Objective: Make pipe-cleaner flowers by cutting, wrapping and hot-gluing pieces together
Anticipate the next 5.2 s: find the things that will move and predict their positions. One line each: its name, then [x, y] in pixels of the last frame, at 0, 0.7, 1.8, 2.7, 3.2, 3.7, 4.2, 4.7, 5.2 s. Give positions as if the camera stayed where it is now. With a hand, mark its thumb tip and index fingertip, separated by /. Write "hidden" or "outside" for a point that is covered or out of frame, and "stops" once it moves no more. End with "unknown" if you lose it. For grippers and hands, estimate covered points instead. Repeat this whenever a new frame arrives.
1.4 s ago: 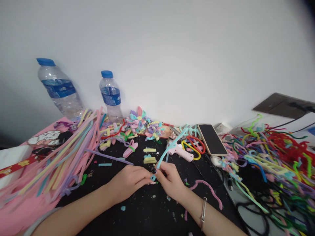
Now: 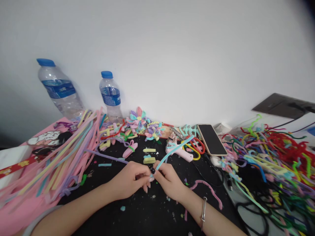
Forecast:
light blue pipe cleaner: [172, 151] [175, 150] [176, 151] [156, 145] [171, 146] [166, 145] [169, 145] [174, 148] [171, 148]
left hand: [149, 178]/[148, 187] [150, 176]/[152, 178] [152, 175]/[153, 178] [158, 179]/[152, 192] [156, 170]/[152, 181] [153, 174]/[151, 183] [155, 176]/[151, 184] [158, 179]/[153, 188] [156, 176]/[151, 185]

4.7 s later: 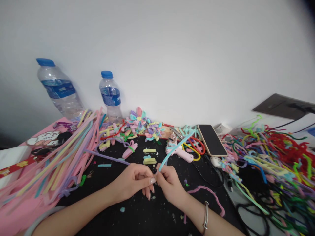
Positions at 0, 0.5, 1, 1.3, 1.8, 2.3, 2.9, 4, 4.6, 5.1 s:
light blue pipe cleaner: [174, 149] [171, 149] [183, 154] [188, 165] [178, 164] [181, 170] [181, 172] [157, 135] stops
scissors with red and yellow handles: [188, 144] [188, 144] [188, 144] [188, 144] [188, 144] [188, 144] [188, 144] [187, 143] [194, 132] [162, 156]
left hand: [158, 180]/[153, 189] [156, 177]/[151, 186] [155, 169]/[153, 183] [153, 171]/[150, 180] [153, 171]/[148, 177] [153, 173]/[149, 178] [152, 175]/[148, 180] [146, 155]/[147, 161] [144, 153]/[143, 157] [142, 153]/[136, 158]
right hand: [154, 172]/[161, 182] [154, 172]/[157, 181] [156, 169]/[158, 179] [156, 170]/[154, 180] [155, 173]/[152, 175] [154, 173]/[152, 179] [154, 177]/[153, 182] [190, 148]/[191, 142] [194, 142]/[197, 136] [166, 163]/[166, 154]

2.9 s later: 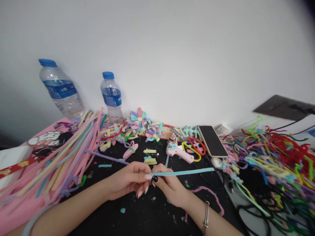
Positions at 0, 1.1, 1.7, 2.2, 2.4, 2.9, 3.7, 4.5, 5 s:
light blue pipe cleaner: [182, 173] [157, 136] [156, 138] [156, 136] [156, 135] [156, 135] [151, 137] [153, 139] [159, 141]
scissors with red and yellow handles: [188, 145] [187, 143] [194, 133] [162, 157] [162, 158] [162, 158] [162, 158] [166, 155] [189, 138]
left hand: [153, 176]/[149, 181] [147, 156]/[147, 162] [145, 153]/[144, 157] [143, 153]/[137, 159] [143, 154]/[136, 158] [142, 154]/[135, 157] [143, 154]/[140, 156] [144, 154]/[141, 157] [149, 158]/[145, 167]
right hand: [154, 177]/[153, 182] [191, 149]/[192, 143] [195, 142]/[198, 136] [167, 163]/[167, 155] [164, 164]/[166, 156] [165, 164]/[166, 155] [165, 164]/[166, 156] [170, 159]/[172, 160] [189, 143]/[192, 140]

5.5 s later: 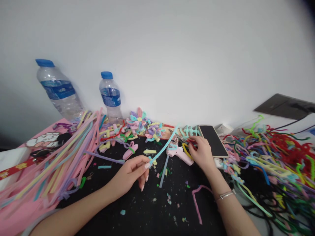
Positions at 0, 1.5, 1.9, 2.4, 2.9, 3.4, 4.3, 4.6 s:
light blue pipe cleaner: [165, 146] [181, 166] [180, 166] [181, 166] [182, 166] [173, 165] [162, 152] [157, 132]
left hand: [151, 164]/[150, 169] [156, 171]/[150, 179] [157, 173]/[151, 182] [155, 174]/[153, 179] [149, 171]/[152, 179] [154, 169]/[149, 180] [149, 161]/[148, 171] [145, 154]/[147, 163]
right hand: [190, 144]/[189, 139] [159, 172]/[156, 179] [159, 172]/[161, 182] [159, 169]/[162, 180] [160, 168]/[161, 180] [161, 169]/[156, 169] [180, 155]/[176, 146] [193, 147]/[193, 141]

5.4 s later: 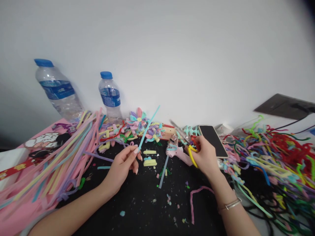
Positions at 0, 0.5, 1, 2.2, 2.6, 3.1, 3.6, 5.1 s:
light blue pipe cleaner: [147, 128] [151, 124] [163, 130] [165, 135] stops
scissors with red and yellow handles: [188, 143] [163, 160] [162, 164] [177, 148] [189, 139] [190, 144] stops
pink hot glue gun: [178, 153] [178, 153] [178, 153] [178, 153] [178, 153] [175, 151] [181, 148] [173, 158]
left hand: [141, 149]/[141, 154] [139, 150]/[139, 157] [140, 155]/[141, 164] [144, 157]/[146, 163] [146, 159]/[147, 158] [145, 157]/[144, 166] stops
right hand: [188, 147]/[193, 145] [163, 167]/[168, 161] [159, 173]/[167, 167] [176, 151]/[182, 153] [192, 145]/[193, 138] [179, 156]/[180, 148] [177, 155]/[179, 156] [168, 165]/[167, 163]

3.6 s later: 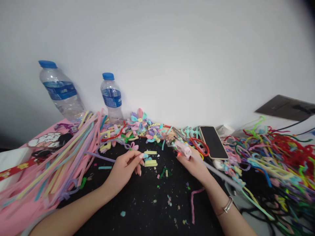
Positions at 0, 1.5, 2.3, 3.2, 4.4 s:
small light blue pipe-cleaner coil: [145, 156] [146, 158] [145, 157] [156, 184] [156, 180]
pink hot glue gun: [182, 148] [174, 158] [176, 150] [177, 153] [177, 153]
left hand: [144, 155]/[143, 164] [145, 156]/[143, 166] [144, 155]/[143, 164] [153, 179]/[149, 190] [153, 177]/[150, 186]
right hand: [178, 156]/[180, 157] [168, 166]/[167, 164] [179, 155]/[181, 146] [160, 181]/[158, 184] [159, 178]/[160, 181]

